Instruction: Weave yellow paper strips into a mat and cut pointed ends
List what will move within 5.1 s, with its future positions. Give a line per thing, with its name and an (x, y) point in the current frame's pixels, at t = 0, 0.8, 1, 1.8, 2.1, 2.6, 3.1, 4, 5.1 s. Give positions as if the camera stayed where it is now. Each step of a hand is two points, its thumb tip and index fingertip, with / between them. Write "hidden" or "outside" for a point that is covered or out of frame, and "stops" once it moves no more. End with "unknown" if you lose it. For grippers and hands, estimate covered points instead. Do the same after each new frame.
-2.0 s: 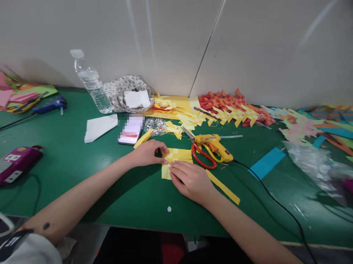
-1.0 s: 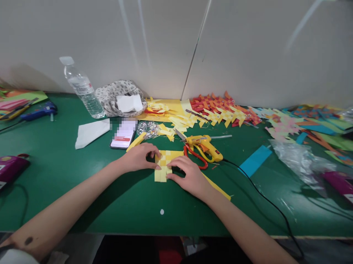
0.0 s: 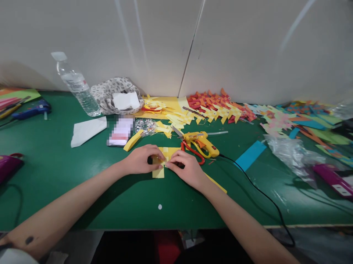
woven yellow paper mat: (164, 158) (166, 155) (172, 164) (165, 158) (170, 160) (164, 156) (163, 150) (163, 154) (161, 149)
yellow hot glue gun: (201, 142) (201, 142) (201, 142) (201, 142) (201, 142) (201, 140) (211, 129) stops
left hand: (162, 167)/(164, 161) (163, 167)/(161, 170) (162, 178)/(166, 183) (163, 154)/(159, 151) (166, 161)/(162, 154) (159, 158)/(160, 149) (162, 151)/(164, 143) (165, 152)/(165, 147) (164, 149)/(162, 143)
right hand: (166, 164)/(168, 167) (183, 151)/(179, 145) (177, 154)/(177, 152) (179, 155)/(182, 148) (181, 152)/(184, 144) (202, 139)/(208, 132) (205, 134)/(209, 134) (170, 147)/(173, 152) (180, 142)/(183, 134)

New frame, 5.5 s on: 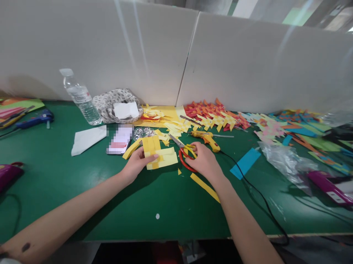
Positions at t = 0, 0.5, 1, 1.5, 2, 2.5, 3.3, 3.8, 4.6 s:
woven yellow paper mat: (158, 155) (160, 155) (154, 150) (153, 149) (158, 154) (157, 153) (158, 155) (158, 157) (157, 158)
scissors with red and yellow handles: (186, 152) (187, 148) (191, 145) (179, 156) (175, 158) (173, 158) (172, 160) stops
left hand: (159, 156)/(158, 148) (158, 152)/(158, 149) (152, 149)/(150, 145) (151, 147)/(150, 145) (156, 152)/(154, 150) (155, 152)/(153, 151) (157, 155)/(154, 153) (157, 155)/(156, 151) (154, 152)/(154, 152)
right hand: (187, 156)/(191, 145) (196, 154)/(195, 144) (184, 151)/(195, 141) (177, 164)/(182, 151) (173, 167)/(178, 154) (173, 167)/(177, 154) (172, 169)/(176, 158) (172, 172)/(177, 163) (171, 172)/(178, 162)

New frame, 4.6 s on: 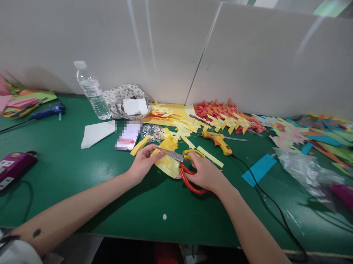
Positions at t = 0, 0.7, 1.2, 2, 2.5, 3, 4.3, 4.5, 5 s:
woven yellow paper mat: (167, 158) (167, 158) (167, 157) (169, 172) (169, 170) (168, 152) (148, 139) stops
scissors with red and yellow handles: (184, 162) (184, 162) (187, 159) (195, 153) (214, 148) hidden (184, 159) (184, 159) (180, 163)
short yellow paper offcut: hidden hidden hidden (179, 160) (194, 147) stops
left hand: (164, 152)/(164, 152) (164, 151)/(164, 151) (163, 149)/(162, 151) (172, 160)/(169, 165) (170, 155)/(168, 161) (166, 155)/(160, 145) (154, 141)/(148, 136) (155, 141)/(149, 136) (156, 142)/(151, 136)
right hand: (180, 173)/(187, 163) (180, 172)/(187, 163) (183, 169)/(187, 158) (179, 160)/(191, 154) (195, 148)/(207, 147) unknown

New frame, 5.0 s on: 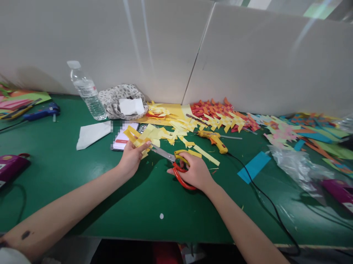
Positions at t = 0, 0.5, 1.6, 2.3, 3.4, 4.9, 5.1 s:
woven yellow paper mat: (144, 138) (144, 138) (152, 146) (153, 146) (150, 146) (150, 142) (155, 145)
scissors with red and yellow handles: (176, 162) (177, 159) (176, 161) (176, 162) (176, 161) (182, 157) (192, 152)
left hand: (152, 141)/(147, 136) (152, 141)/(149, 134) (159, 150)/(158, 145) (160, 151)/(159, 145) (157, 146)/(157, 143) (155, 143)/(154, 141) (161, 147)/(158, 146)
right hand: (170, 170)/(177, 159) (170, 165)/(178, 157) (169, 166)/(178, 156) (168, 167)/(179, 160) (169, 165)/(180, 161) (176, 164)/(184, 158) (180, 154)/(190, 154)

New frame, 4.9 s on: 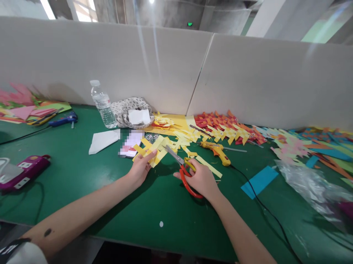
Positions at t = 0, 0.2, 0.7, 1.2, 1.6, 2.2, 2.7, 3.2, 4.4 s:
woven yellow paper mat: (154, 151) (159, 154) (170, 168) (169, 165) (168, 165) (168, 166) (163, 160) (162, 161) (162, 164)
scissors with red and yellow handles: (184, 166) (193, 162) (201, 158) (208, 155) (209, 156) (208, 156) (206, 160) (182, 168) (180, 169)
left hand: (158, 152)/(157, 150) (163, 156)/(161, 155) (174, 171)/(170, 168) (170, 164)/(167, 162) (168, 162)/(166, 163) (168, 162)/(166, 164) (163, 156)/(159, 156) (164, 156)/(159, 157) (165, 159)/(164, 157)
right hand: (178, 173)/(185, 168) (181, 164)/(191, 164) (185, 164)/(195, 160) (192, 156)/(201, 155) (196, 155)/(204, 158) (196, 160)/(202, 158) (193, 159)/(200, 160) (176, 170)/(186, 165) (174, 172)/(184, 167)

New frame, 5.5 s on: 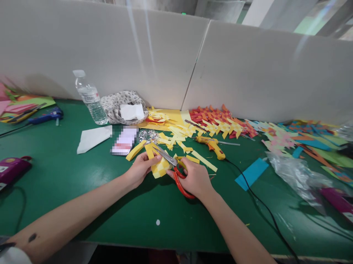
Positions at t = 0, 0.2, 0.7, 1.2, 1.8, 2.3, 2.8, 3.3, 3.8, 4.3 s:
scissors with red and yellow handles: (178, 168) (178, 168) (177, 166) (177, 167) (177, 168) (176, 168) (176, 167) (176, 167) (187, 158) (190, 156)
left hand: (162, 156)/(162, 156) (162, 156)/(162, 156) (161, 154)/(159, 154) (156, 149)/(153, 152) (157, 151)/(153, 155) (159, 153)/(156, 155) (160, 154)/(157, 156) (162, 158)/(158, 159) (160, 154)/(156, 155) (159, 154)/(155, 153)
right hand: (169, 171)/(180, 170) (169, 171)/(180, 170) (170, 169)/(180, 168) (169, 170)/(180, 167) (168, 172)/(179, 169) (168, 172)/(178, 167) (169, 172)/(178, 168) (169, 171)/(179, 168) (180, 159)/(189, 163) (183, 155)/(194, 163)

